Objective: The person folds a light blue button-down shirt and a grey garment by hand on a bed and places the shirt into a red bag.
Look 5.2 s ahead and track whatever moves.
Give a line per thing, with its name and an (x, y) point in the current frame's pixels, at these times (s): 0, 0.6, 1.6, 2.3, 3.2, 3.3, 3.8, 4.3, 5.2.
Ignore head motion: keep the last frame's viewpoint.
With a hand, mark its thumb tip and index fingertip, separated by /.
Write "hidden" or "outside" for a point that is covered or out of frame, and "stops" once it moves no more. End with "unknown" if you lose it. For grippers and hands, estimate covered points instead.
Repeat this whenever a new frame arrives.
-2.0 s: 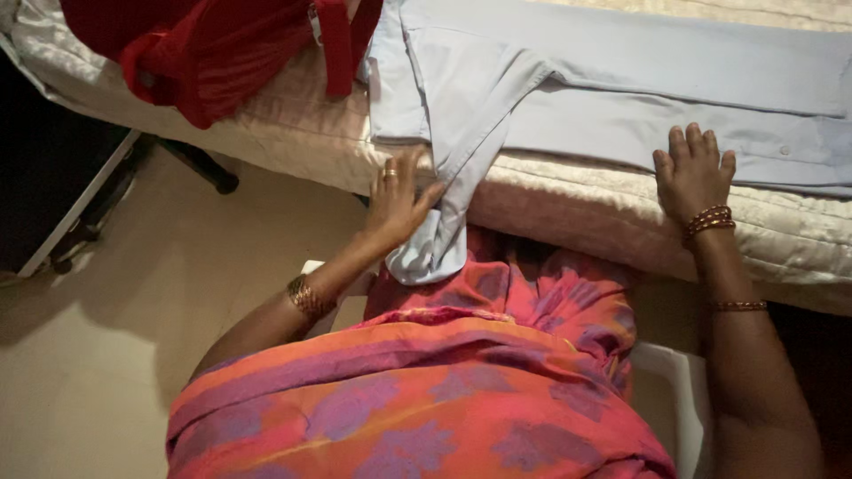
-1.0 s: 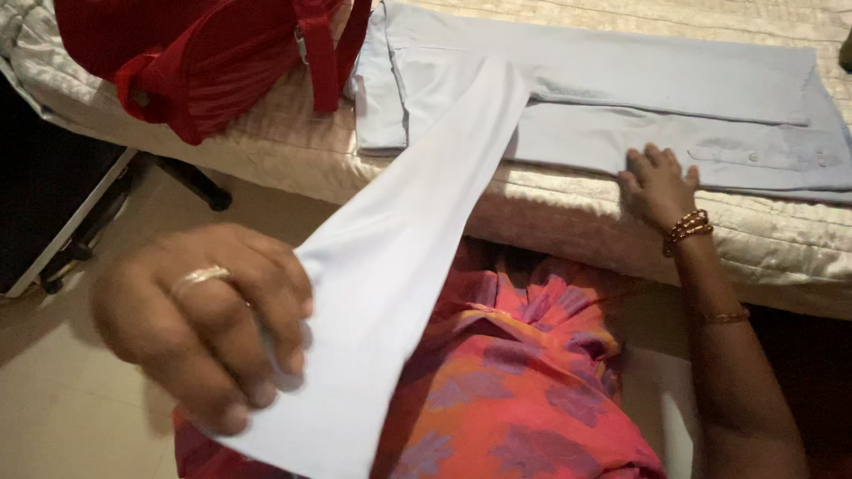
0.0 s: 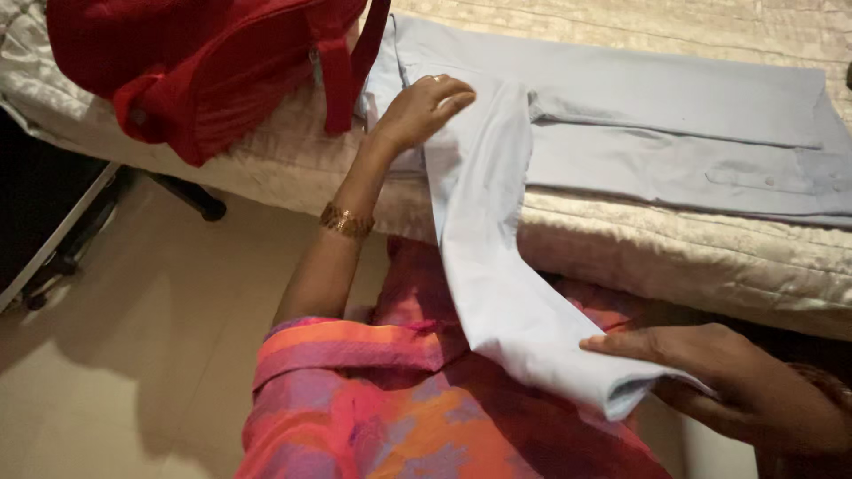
light blue button-down shirt: (599, 126) (598, 129) (586, 143) (591, 146) (586, 132) (584, 131) (581, 115) (578, 125) (580, 131)
left hand: (472, 95)/(474, 95) (408, 33)/(410, 29) (499, 75)/(488, 46) (539, 153)/(543, 144) (432, 48)/(424, 36) (428, 45)/(426, 35) (445, 36)/(442, 24) (447, 73)/(427, 31) (451, 92)/(457, 64)
right hand: (655, 386)/(605, 348) outside/(851, 65) (810, 107)/(823, 104) (792, 145)/(813, 133) (517, 136)/(525, 131) (517, 135)/(523, 126) (520, 135)/(515, 123) (525, 137)/(520, 110) (495, 105)/(492, 81)

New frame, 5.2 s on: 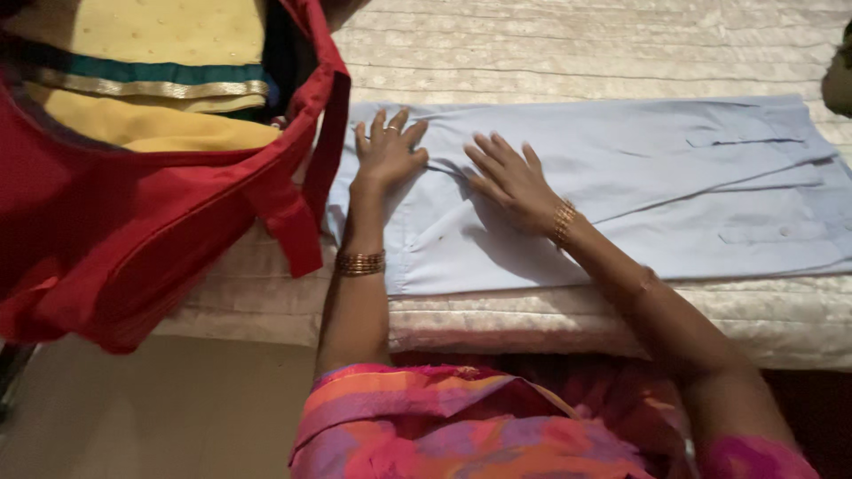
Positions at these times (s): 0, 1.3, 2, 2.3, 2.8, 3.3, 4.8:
left hand: (421, 158)/(423, 124) (582, 153)/(559, 112) (454, 128)/(412, 105) (594, 149)/(561, 118) (591, 165)/(567, 131) (593, 160)/(569, 127) (582, 158)/(554, 128)
right hand: (476, 181)/(467, 148) (682, 125)/(697, 109) (678, 132)/(690, 116) (686, 132)/(697, 116) (601, 150)/(602, 120) (757, 98)/(768, 96) (647, 141)/(663, 119)

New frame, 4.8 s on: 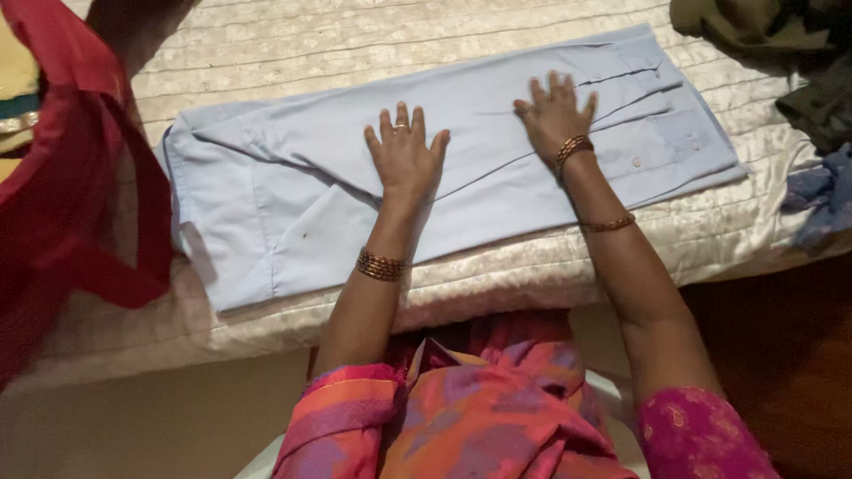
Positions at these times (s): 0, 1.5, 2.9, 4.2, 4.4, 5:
light blue button-down shirt: (446, 166) (473, 166) (445, 172) (457, 157) (458, 158) (466, 162)
left hand: (447, 133)/(417, 107) (357, 190)/(362, 176) (255, 118)/(228, 102) (407, 205)/(413, 179) (401, 200)/(411, 185) (406, 214)/(410, 196)
right hand: (517, 104)/(533, 80) (404, 202)/(406, 206) (387, 244)/(378, 203) (392, 262)/(388, 216) (399, 195)/(399, 180) (583, 122)/(616, 105)

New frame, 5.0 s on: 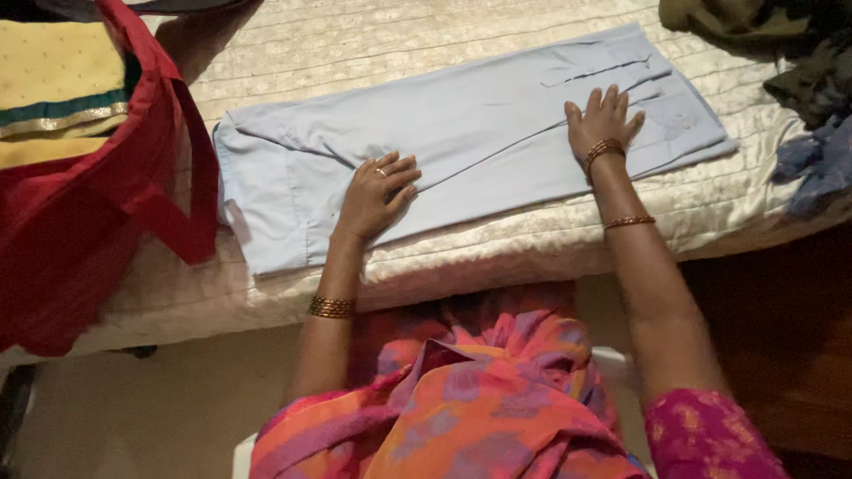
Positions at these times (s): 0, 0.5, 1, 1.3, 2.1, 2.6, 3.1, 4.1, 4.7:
left hand: (415, 190)/(417, 175) (497, 136)/(469, 105) (375, 148)/(335, 134) (383, 133)/(340, 111) (303, 102)/(271, 99) (472, 151)/(448, 123) (469, 145)/(446, 120) stops
right hand: (569, 106)/(599, 89) (569, 108)/(597, 91) (574, 114)/(603, 98) (574, 116)/(602, 101) (574, 113)/(598, 99) (580, 114)/(603, 98) (504, 120)/(517, 97) (567, 61)/(580, 46) (584, 85)/(607, 60)

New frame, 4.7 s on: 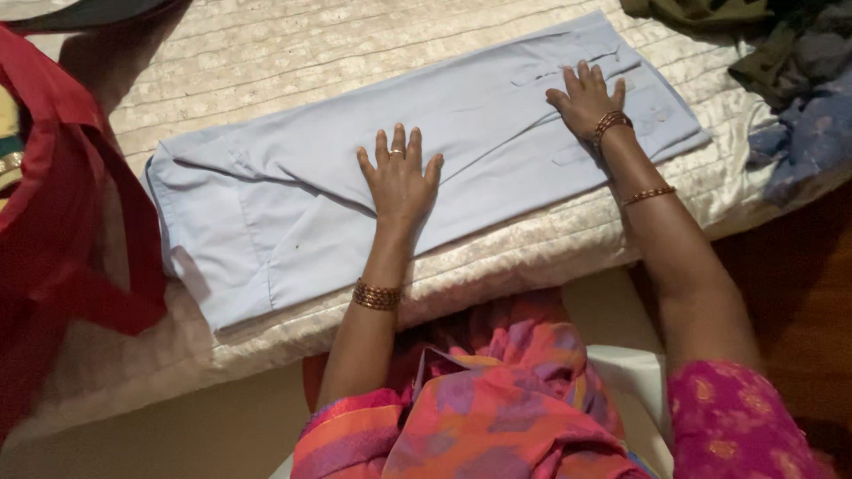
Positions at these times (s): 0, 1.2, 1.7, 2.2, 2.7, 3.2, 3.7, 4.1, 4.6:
light blue button-down shirt: (426, 166) (433, 165) (432, 162) (440, 155) (434, 159) (435, 154) (435, 155) stops
left hand: (440, 157)/(415, 131) (475, 248)/(469, 212) (365, 262)/(333, 227) (305, 251)/(256, 234) (410, 234)/(372, 202) (471, 247)/(440, 211) (339, 250)/(297, 218) (270, 254)/(231, 241) (437, 190)/(408, 159)
right hand: (555, 87)/(576, 60) (490, 212)/(491, 175) (553, 173)/(582, 138) (513, 185)/(529, 146) (507, 205)/(517, 165) (479, 225)/(476, 187) (501, 203)/(509, 162) (539, 179)/(556, 141) (523, 198)/(530, 162)

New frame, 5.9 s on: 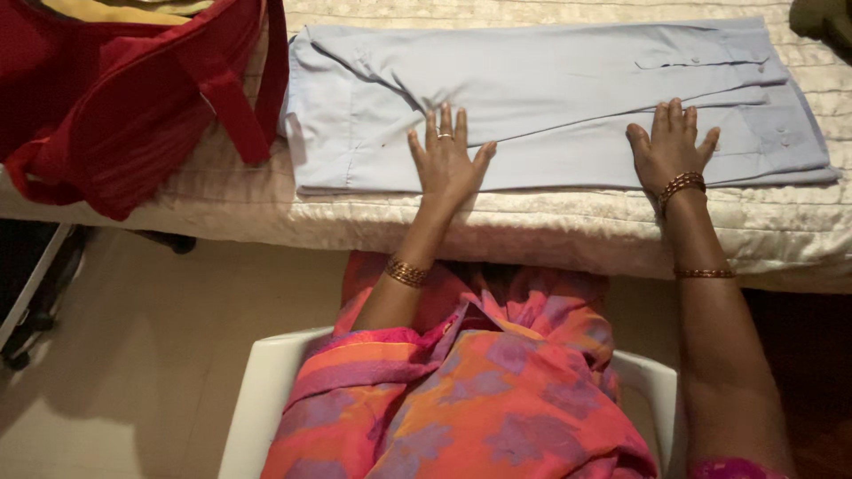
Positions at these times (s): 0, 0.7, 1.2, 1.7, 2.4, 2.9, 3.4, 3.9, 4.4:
light blue button-down shirt: (546, 109) (544, 112) (526, 115) (525, 115) (513, 127) (498, 141) (508, 138) (462, 142) (454, 136)
left hand: (495, 143)/(461, 107) (463, 120)/(417, 100) (507, 135)/(488, 105) (513, 136)/(494, 105) (631, 123)/(598, 81) (704, 111)/(690, 79) (740, 62)/(728, 30) (618, 111)/(658, 99) (606, 124)/(636, 118)
right hand: (632, 130)/(664, 105) (632, 132)/(663, 108) (806, 130)/outside (737, 174)/(770, 166) (717, 144)/(735, 130) (726, 132)/(740, 120) (703, 125)/(713, 111) (614, 95)/(604, 68) (599, 97)/(588, 68)

